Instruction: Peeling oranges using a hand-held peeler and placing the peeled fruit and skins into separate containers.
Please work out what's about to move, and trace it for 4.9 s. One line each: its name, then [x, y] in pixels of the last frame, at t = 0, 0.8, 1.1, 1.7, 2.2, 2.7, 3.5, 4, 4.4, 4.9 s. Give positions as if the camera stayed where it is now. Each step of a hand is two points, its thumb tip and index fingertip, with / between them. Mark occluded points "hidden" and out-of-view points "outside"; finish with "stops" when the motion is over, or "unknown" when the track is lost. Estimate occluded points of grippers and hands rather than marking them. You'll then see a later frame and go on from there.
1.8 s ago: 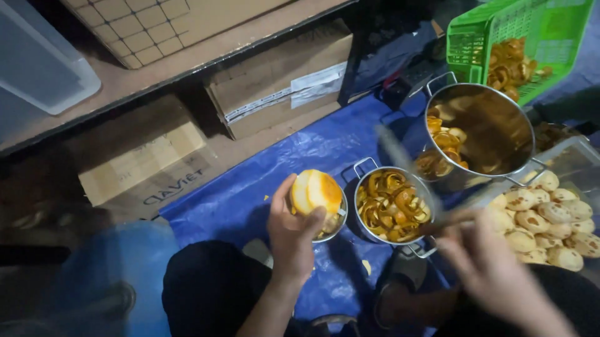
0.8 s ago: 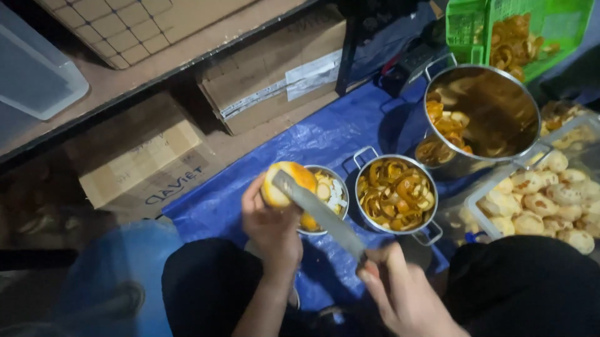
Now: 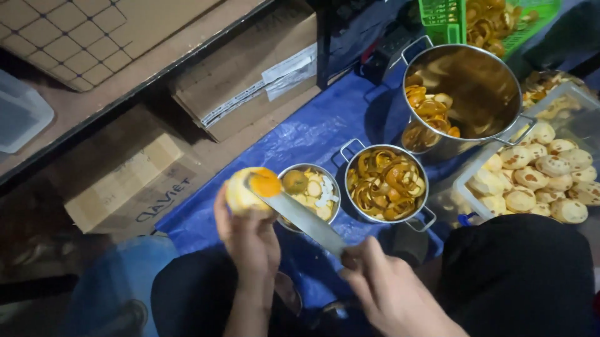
partly peeled orange: [252, 192] [269, 203] [271, 207] [255, 213] [247, 213] [251, 199] [263, 207] [271, 224] [261, 214] [280, 224]
wide-bladed kitchen knife: [307, 222] [299, 212] [300, 215] [291, 222] [295, 211] [296, 226] [301, 224] [280, 200] [309, 223] [324, 241]
left hand: [256, 207]/[226, 184] [250, 208]/[267, 189] [247, 206]/[268, 185] [232, 209]/[254, 185] [219, 208]/[258, 199] [232, 212]/[238, 186] [256, 224]/[255, 200] [257, 229]/[263, 207] [256, 223]/[252, 192] [291, 257]/[278, 202]
right hand: [342, 271]/[351, 260] [335, 256]/[340, 243] [341, 259]/[348, 247] [331, 258]/[342, 248] [337, 244]/[350, 239] [337, 268]/[339, 252] [347, 261]/[350, 247] [328, 234]/[333, 224] [357, 255]/[361, 243] [377, 266]/[379, 248]

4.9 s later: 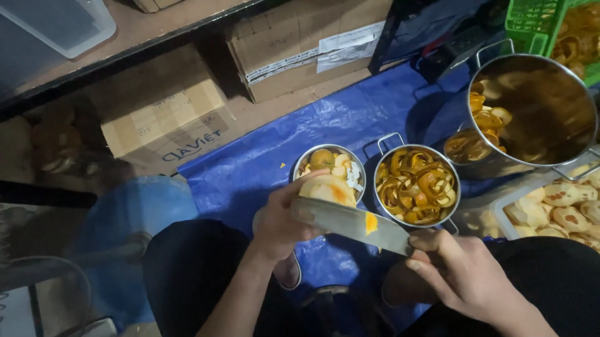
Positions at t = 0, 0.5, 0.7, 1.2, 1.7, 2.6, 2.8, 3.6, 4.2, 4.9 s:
partly peeled orange: [327, 197] [332, 212] [342, 223] [325, 201] [317, 193] [328, 201] [340, 211] [322, 190] [326, 191] [318, 188]
wide-bladed kitchen knife: [359, 226] [373, 232] [354, 226] [352, 187] [372, 216] [375, 228] [365, 221] [373, 223] [377, 219] [379, 210]
left hand: [333, 232]/[328, 174] [329, 244]/[341, 189] [331, 248]/[349, 194] [327, 217]/[332, 184] [332, 221]/[320, 168] [333, 228]/[326, 185] [353, 237]/[340, 190] [337, 218]/[320, 166] [342, 218]/[322, 168] [334, 210]/[309, 173]
right hand: [411, 265]/[417, 247] [433, 267]/[433, 247] [410, 257]/[417, 241] [399, 226]/[407, 219] [419, 257]/[423, 244] [429, 272]/[433, 248] [416, 264]/[424, 246] [424, 266]/[432, 251] [425, 266]/[430, 249] [425, 256]/[430, 247]

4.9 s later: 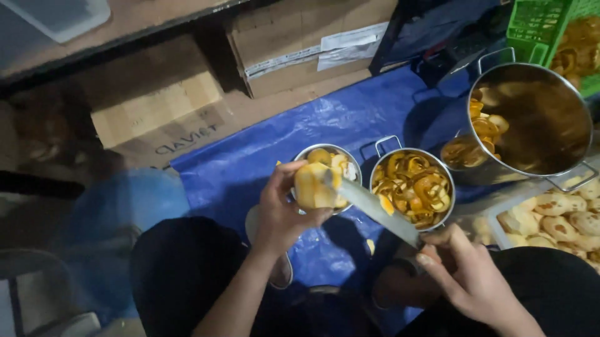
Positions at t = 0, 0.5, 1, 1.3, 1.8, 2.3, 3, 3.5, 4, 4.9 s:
partly peeled orange: [318, 186] [322, 188] [331, 200] [307, 184] [307, 184] [311, 189] [321, 202] [318, 188] [317, 191] [332, 212]
wide-bladed kitchen knife: [377, 210] [367, 221] [380, 210] [387, 212] [358, 223] [368, 216] [369, 213] [372, 213] [357, 212] [361, 210]
left hand: [333, 209]/[309, 170] [335, 217]/[320, 165] [345, 224]/[325, 176] [327, 207]/[295, 171] [338, 211]/[296, 165] [330, 212]/[302, 169] [327, 230]/[324, 171] [337, 213]/[319, 168] [327, 218]/[311, 170] [339, 238]/[330, 180]
right hand: [422, 258]/[427, 249] [416, 266]/[424, 250] [427, 252]/[436, 245] [431, 259]/[433, 242] [401, 271]/[408, 251] [408, 264]/[415, 245] [417, 250]/[424, 241] [422, 258]/[428, 243] [407, 261]/[417, 241] [412, 260]/[421, 244]

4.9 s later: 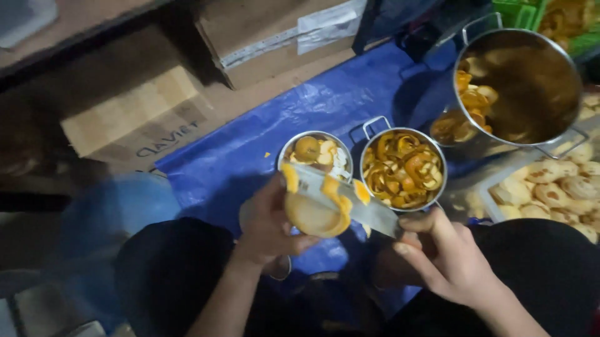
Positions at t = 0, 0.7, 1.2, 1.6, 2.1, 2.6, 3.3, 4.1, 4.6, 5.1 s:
partly peeled orange: [315, 208] [253, 160] [259, 161] [266, 163] [269, 167] [287, 180] [255, 164] [279, 163] [277, 174] [273, 175]
wide-bladed kitchen knife: [348, 201] [330, 179] [329, 191] [343, 159] [327, 191] [332, 182] [342, 198] [343, 193] [332, 208] [330, 204]
left hand: [323, 234]/[310, 175] [269, 177]/[232, 147] [267, 178]/[232, 153] [278, 180]/[240, 147] [280, 186]/[250, 148] [296, 204]/[269, 156] [263, 179]/[230, 147] [291, 187]/[260, 145] [298, 208]/[257, 162] [296, 197]/[252, 169]
right hand: [401, 248]/[409, 231] [346, 200]/[344, 207] [342, 212]/[339, 217] [352, 199]/[357, 193] [357, 225]/[370, 215] [363, 220]/[380, 208] [354, 223]/[351, 229] [380, 232]/[394, 218] [369, 246]/[385, 235] [363, 246]/[380, 238]

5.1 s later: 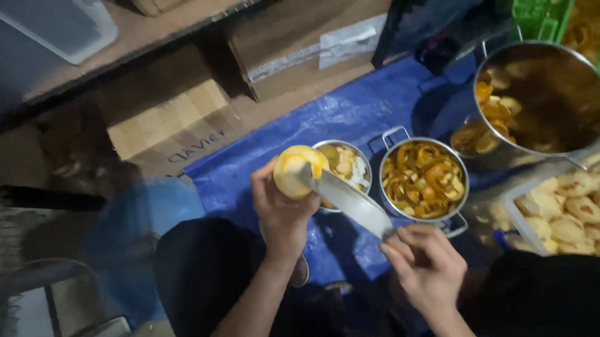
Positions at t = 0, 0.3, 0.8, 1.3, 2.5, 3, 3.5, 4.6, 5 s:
partly peeled orange: [300, 171] [287, 163] [294, 156] [317, 164] [353, 210] [337, 203] [335, 184] [331, 181] [336, 182]
wide-bladed kitchen knife: [352, 203] [358, 198] [367, 213] [390, 183] [385, 218] [403, 199] [371, 217] [386, 213] [395, 211]
left hand: [321, 192]/[281, 166] [307, 181]/[263, 155] [305, 171]/[268, 149] [328, 186]/[289, 152] [353, 240]/[356, 178] [329, 226]/[320, 173] [336, 208]/[324, 162] [341, 220]/[325, 156] [350, 217]/[331, 156]
right hand: [383, 245]/[401, 238] [387, 242]/[398, 233] [378, 237]/[378, 250] [423, 227]/[435, 219] [443, 234]/[456, 221] [403, 210]/[410, 199] [374, 226]/[375, 227] [444, 253]/[454, 238] [453, 250]/[467, 239]

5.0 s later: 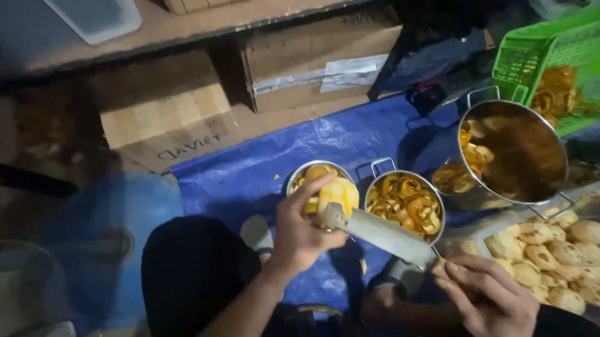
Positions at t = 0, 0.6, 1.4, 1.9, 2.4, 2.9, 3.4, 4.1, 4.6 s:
partly peeled orange: [337, 200] [340, 203] [315, 181] [319, 190] [310, 185] [308, 184] [319, 192] [303, 183] [300, 185]
wide-bladed kitchen knife: [385, 236] [392, 230] [351, 237] [385, 213] [349, 230] [355, 224] [360, 222] [364, 231] [344, 243]
left hand: [346, 235]/[335, 175] [354, 226]/[342, 179] [329, 205]/[301, 158] [336, 213]/[307, 174] [333, 207]/[297, 179] [332, 206]/[291, 180] [343, 219]/[300, 184] [330, 200]/[284, 175] [329, 197]/[276, 174]
right hand: [436, 278]/[450, 268] [440, 278]/[448, 266] [366, 267]/[367, 272] [418, 267]/[424, 256] [386, 283]/[396, 272] [391, 282]/[402, 272] [406, 282]/[415, 273] [405, 291]/[413, 277] [387, 298]/[396, 289]

